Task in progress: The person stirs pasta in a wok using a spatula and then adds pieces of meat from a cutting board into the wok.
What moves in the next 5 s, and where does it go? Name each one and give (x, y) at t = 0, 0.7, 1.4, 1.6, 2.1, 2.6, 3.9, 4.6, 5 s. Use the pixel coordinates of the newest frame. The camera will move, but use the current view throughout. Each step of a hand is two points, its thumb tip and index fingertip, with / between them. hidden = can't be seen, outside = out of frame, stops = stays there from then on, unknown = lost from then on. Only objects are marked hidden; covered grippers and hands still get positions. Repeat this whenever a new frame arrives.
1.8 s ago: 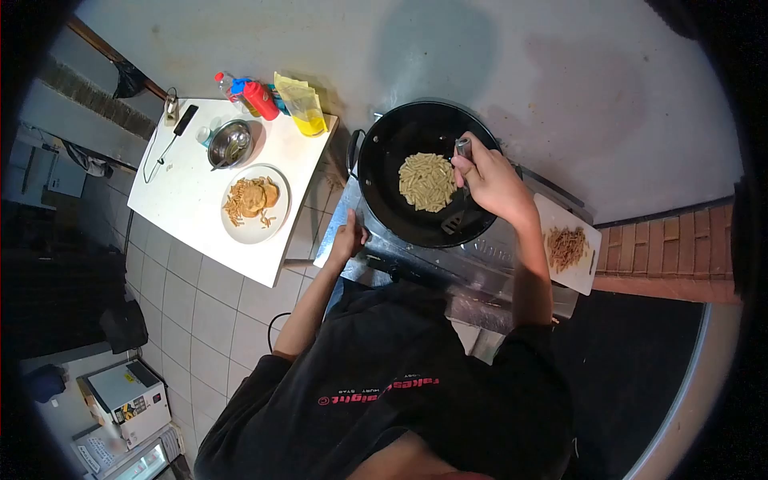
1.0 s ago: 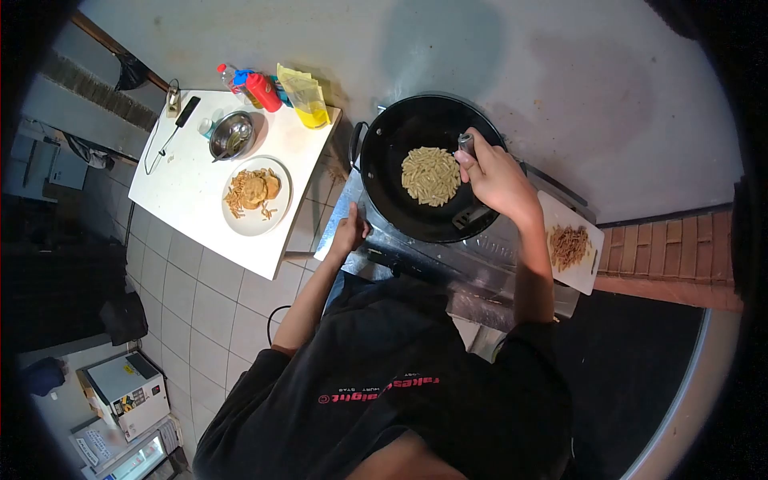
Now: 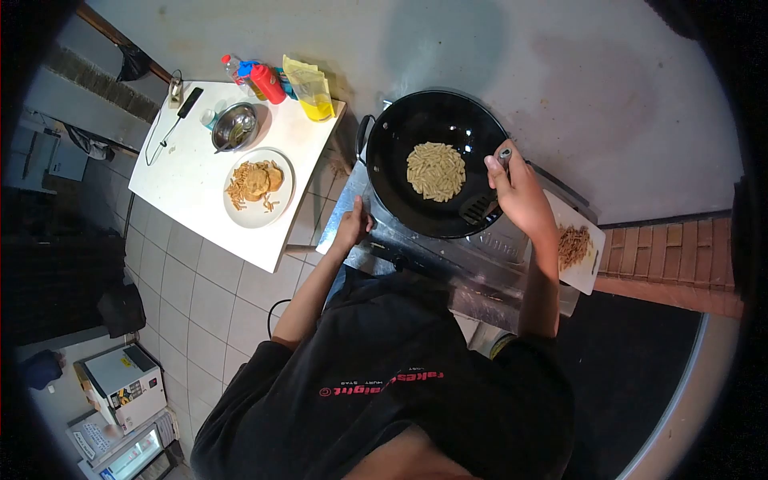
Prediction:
slotted metal spatula: (485, 202) (478, 194) (494, 177) (500, 169) (488, 160) (476, 124) (442, 178) (425, 210) (402, 188)
pile of short pasta: (436, 170) (436, 170) (436, 170) (436, 170) (436, 170) (436, 170) (420, 177) (434, 172) (438, 168)
right hand: (490, 157)/(500, 163) (484, 150)/(494, 157) (494, 138)/(507, 155) (498, 131)/(517, 154) (498, 128)/(501, 135) (477, 108)/(491, 119) (443, 200)/(454, 207) (400, 255)/(415, 254) (376, 223)/(389, 222)

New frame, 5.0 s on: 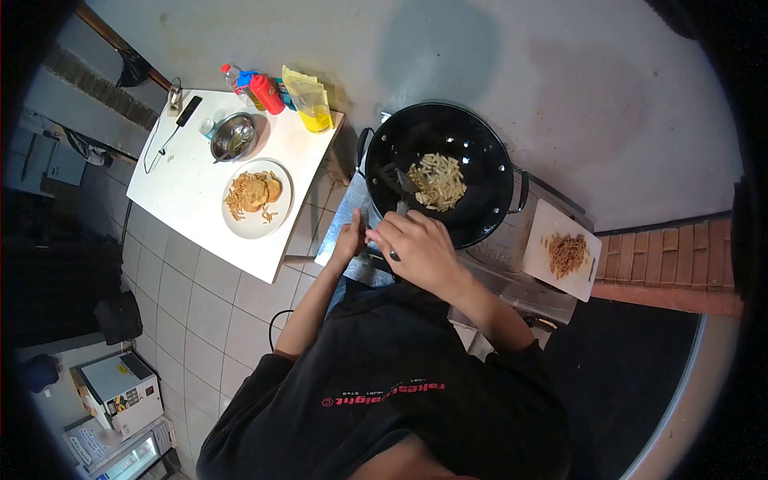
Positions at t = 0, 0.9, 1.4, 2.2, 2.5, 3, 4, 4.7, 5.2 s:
slotted metal spatula: (402, 202) (447, 131) (439, 132) (463, 149) (492, 151) (459, 174) (431, 242) (490, 188) (483, 168)
pile of short pasta: (437, 181) (430, 182) (433, 184) (437, 192) (438, 186) (419, 187) (431, 185) stops
right hand: (376, 236)/(389, 236) (464, 128)/(464, 131) (458, 125)/(456, 122) (477, 135)/(480, 135) (500, 131)/(505, 131) (481, 153)/(483, 162) (433, 290)/(424, 280) (510, 179)/(513, 187) (500, 182)/(502, 185)

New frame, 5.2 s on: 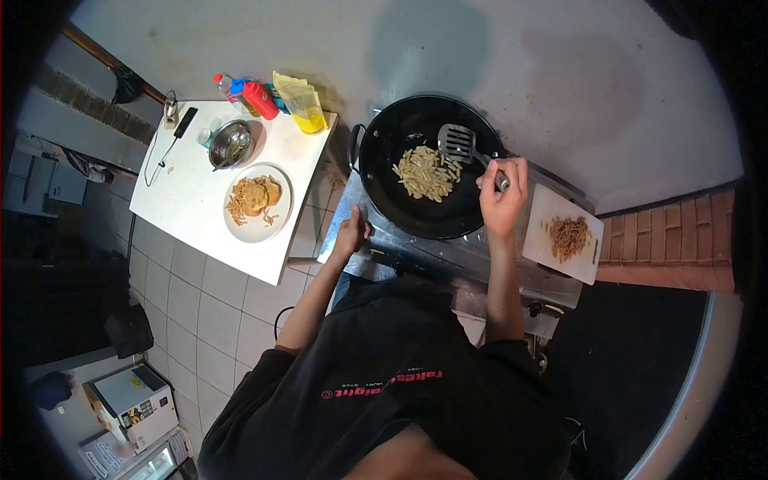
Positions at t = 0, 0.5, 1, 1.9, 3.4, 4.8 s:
slotted metal spatula: (473, 154) (463, 133) (439, 115) (446, 118) (452, 185) (446, 184)
right hand: (491, 166)/(493, 169) (474, 145)/(474, 143) (450, 121)/(450, 121) (466, 102)/(466, 107) (482, 174)/(486, 186) (440, 208)/(444, 208)

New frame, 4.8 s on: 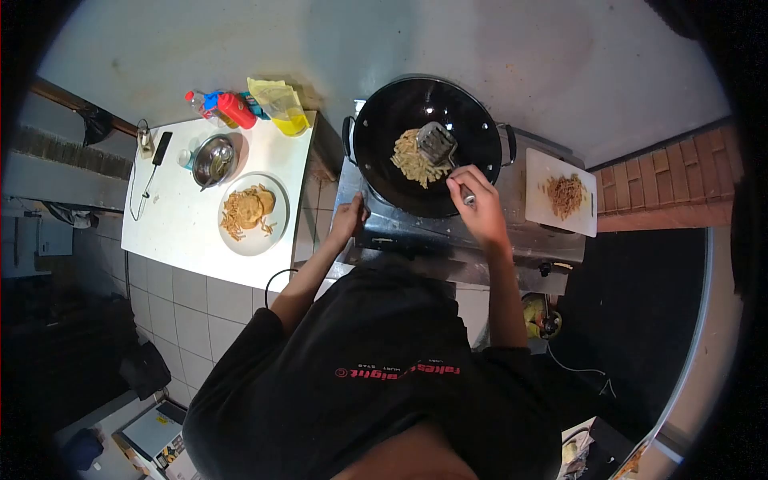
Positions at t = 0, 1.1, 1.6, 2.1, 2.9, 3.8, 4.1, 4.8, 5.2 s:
slotted metal spatula: (450, 161) (432, 164) (442, 163) (447, 160) (433, 162) (437, 153) (447, 167) stops
right hand: (448, 185)/(452, 185) (436, 174)/(439, 182) (453, 159)/(451, 177) (466, 156)/(460, 176) (453, 158)/(452, 182) (450, 143)/(450, 160) (464, 166)/(468, 187) (464, 164)/(459, 183) (464, 164)/(457, 186)

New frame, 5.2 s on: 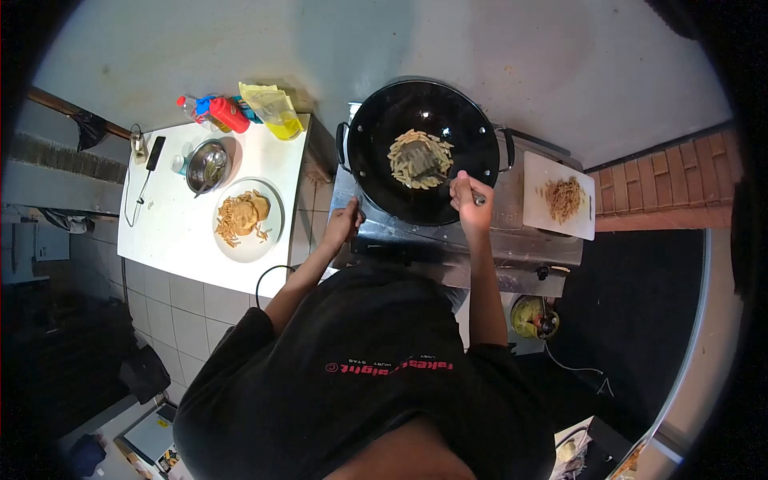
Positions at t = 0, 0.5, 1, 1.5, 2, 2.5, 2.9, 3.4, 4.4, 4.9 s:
slotted metal spatula: (438, 174) (456, 169) (445, 178) (441, 180) (439, 185) (440, 191) (442, 178) (433, 179) (447, 174) (443, 178)
right hand: (461, 172)/(454, 194) (477, 170)/(469, 192) (468, 178)/(461, 201) (461, 178)/(454, 201) (435, 227)/(440, 227) (431, 238)/(437, 238) (456, 185)/(456, 202) (479, 169)/(481, 192) (463, 177)/(460, 197) (460, 178)/(455, 197)

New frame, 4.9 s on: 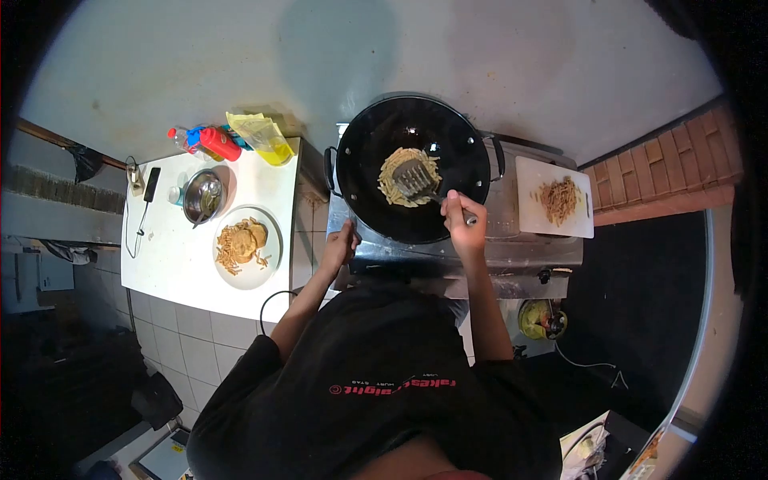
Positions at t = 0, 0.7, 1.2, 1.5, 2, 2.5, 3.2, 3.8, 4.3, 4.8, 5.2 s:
right hand: (450, 194)/(447, 213) (432, 208)/(434, 223) (445, 198)/(443, 218) (445, 194)/(443, 215) (456, 191)/(450, 213) (451, 186)/(443, 209) (473, 183)/(464, 201) (457, 182)/(449, 200) (480, 184)/(475, 200) (446, 185)/(440, 206) (469, 178)/(463, 200)

